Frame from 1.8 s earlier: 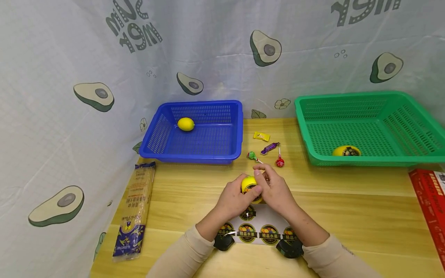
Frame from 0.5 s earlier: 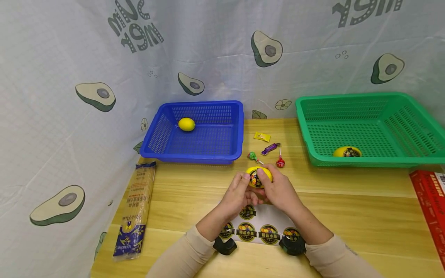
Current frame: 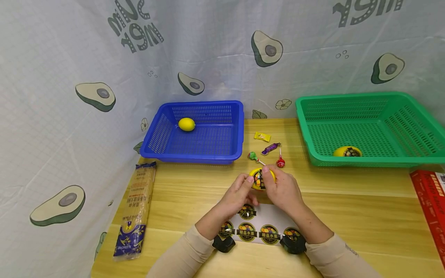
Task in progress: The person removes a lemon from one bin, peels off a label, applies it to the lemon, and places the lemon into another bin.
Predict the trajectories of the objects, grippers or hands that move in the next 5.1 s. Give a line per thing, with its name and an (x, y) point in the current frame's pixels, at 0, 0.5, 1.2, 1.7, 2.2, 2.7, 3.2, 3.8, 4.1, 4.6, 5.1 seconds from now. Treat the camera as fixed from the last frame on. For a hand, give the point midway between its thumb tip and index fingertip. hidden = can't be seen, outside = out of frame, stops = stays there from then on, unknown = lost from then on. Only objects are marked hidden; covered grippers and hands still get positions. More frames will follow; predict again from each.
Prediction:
yellow lemon: (261, 178) (258, 182) (256, 182) (264, 173) (324, 141) (332, 139) (326, 148) (322, 147) stops
left hand: (263, 179) (271, 182) (268, 184) (276, 173) (334, 140) (344, 140) (346, 140) (303, 171) (262, 158) (203, 122) (195, 116)
right hand: (272, 169) (275, 172) (354, 161) (378, 157) (377, 157) (377, 156) (378, 157) (352, 159) (285, 162) (238, 148) (234, 149)

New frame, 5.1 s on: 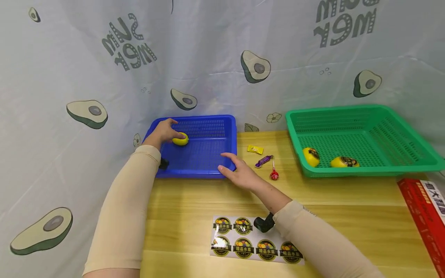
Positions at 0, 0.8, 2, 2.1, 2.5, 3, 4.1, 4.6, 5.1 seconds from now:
yellow lemon: (180, 139) (181, 139) (187, 135) (188, 133) (186, 136) (202, 185) (266, 198) stops
white sheet of fruit labels: (257, 239) (257, 239) (257, 239) (257, 239) (257, 239) (257, 239) (257, 239) (270, 235) (273, 240)
left hand: (188, 130) (189, 138) (195, 134) (196, 132) (198, 134) (213, 183) (280, 199) (258, 217) (260, 237)
right hand: (227, 161) (227, 162) (228, 162) (227, 162) (228, 162) (228, 161) (283, 236) (291, 232) (270, 231)

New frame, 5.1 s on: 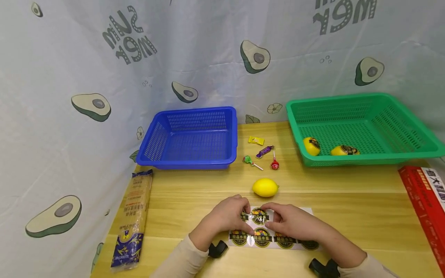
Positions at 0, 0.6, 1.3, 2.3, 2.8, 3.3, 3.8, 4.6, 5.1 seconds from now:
yellow lemon: (265, 188) (265, 188) (265, 188) (265, 188) (265, 188) (265, 188) (265, 188) (265, 187) (268, 173)
round black and gold label: (259, 216) (254, 211) (253, 210) (255, 200) (264, 183) (266, 182) (268, 184) (270, 184) (266, 171)
left hand: (260, 225) (263, 221) (263, 221) (266, 201) (272, 180) (274, 179) (273, 179) (274, 179) (271, 168)
right hand: (270, 219) (269, 219) (273, 212) (275, 211) (278, 197) (278, 197) (277, 197) (281, 194) (282, 166)

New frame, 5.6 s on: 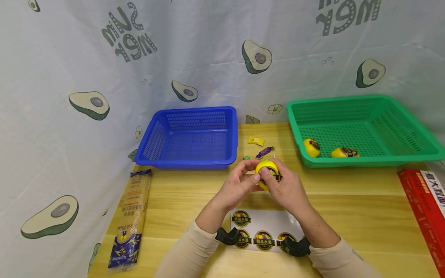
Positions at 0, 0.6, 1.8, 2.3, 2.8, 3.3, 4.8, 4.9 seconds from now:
yellow lemon: (268, 175) (266, 176) (258, 184) (261, 173) (261, 176) stops
round black and gold label: (270, 175) (267, 177) (258, 187) (261, 173) (264, 176) stops
left hand: (270, 170) (269, 171) (259, 181) (269, 172) (272, 174) (273, 177) stops
right hand: (272, 167) (281, 164) (270, 169) (270, 167) (275, 167) (277, 174) (377, 155) (377, 155)

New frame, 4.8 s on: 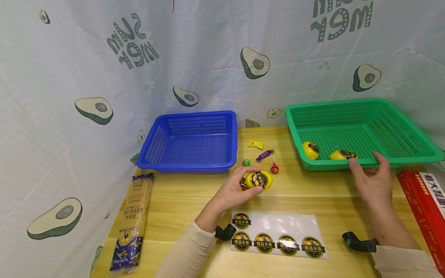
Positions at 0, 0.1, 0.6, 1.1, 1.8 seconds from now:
yellow lemon: (259, 181) (259, 179) (291, 153) (309, 126) (305, 134)
round black and gold label: (259, 180) (259, 179) (294, 153) (312, 127) (310, 134)
left hand: (271, 180) (273, 179) (303, 151) (321, 126) (317, 124)

